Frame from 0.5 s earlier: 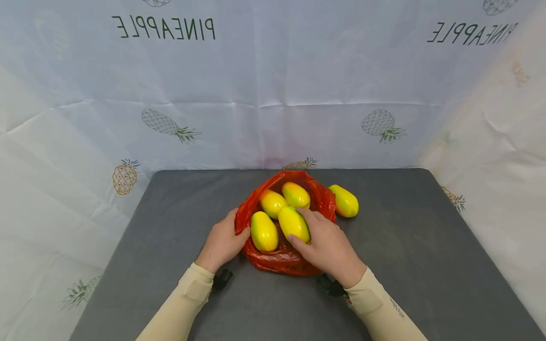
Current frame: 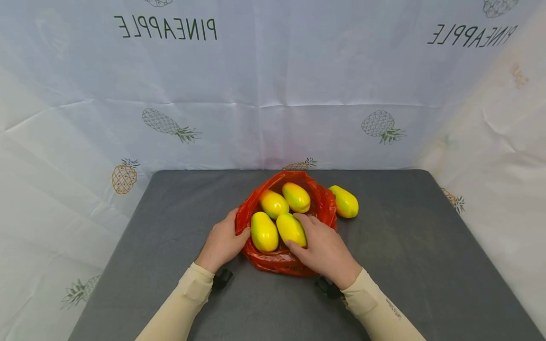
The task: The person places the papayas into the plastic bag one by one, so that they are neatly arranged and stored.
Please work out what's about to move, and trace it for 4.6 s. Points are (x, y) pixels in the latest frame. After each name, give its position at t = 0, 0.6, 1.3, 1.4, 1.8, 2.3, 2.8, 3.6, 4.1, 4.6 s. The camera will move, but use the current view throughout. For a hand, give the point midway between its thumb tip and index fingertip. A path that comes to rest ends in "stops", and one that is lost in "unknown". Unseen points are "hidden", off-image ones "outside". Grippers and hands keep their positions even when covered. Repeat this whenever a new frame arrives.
right hand: (290, 230) (289, 233) (289, 236) (289, 236) (298, 221) (339, 188) (349, 189) (346, 195) stops

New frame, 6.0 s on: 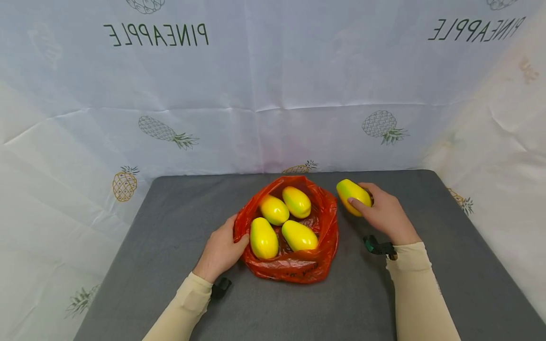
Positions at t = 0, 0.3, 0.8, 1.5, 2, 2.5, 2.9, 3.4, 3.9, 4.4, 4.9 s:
yellow papaya: (353, 197) (353, 195) (343, 192) (319, 201) (311, 208) (309, 213) (309, 213) (308, 215) (309, 218) (312, 220) (308, 223)
right hand: (357, 193) (356, 191) (345, 190) (320, 201) (311, 207) (308, 211) (307, 212) (308, 214) (308, 217) (311, 220) (308, 223)

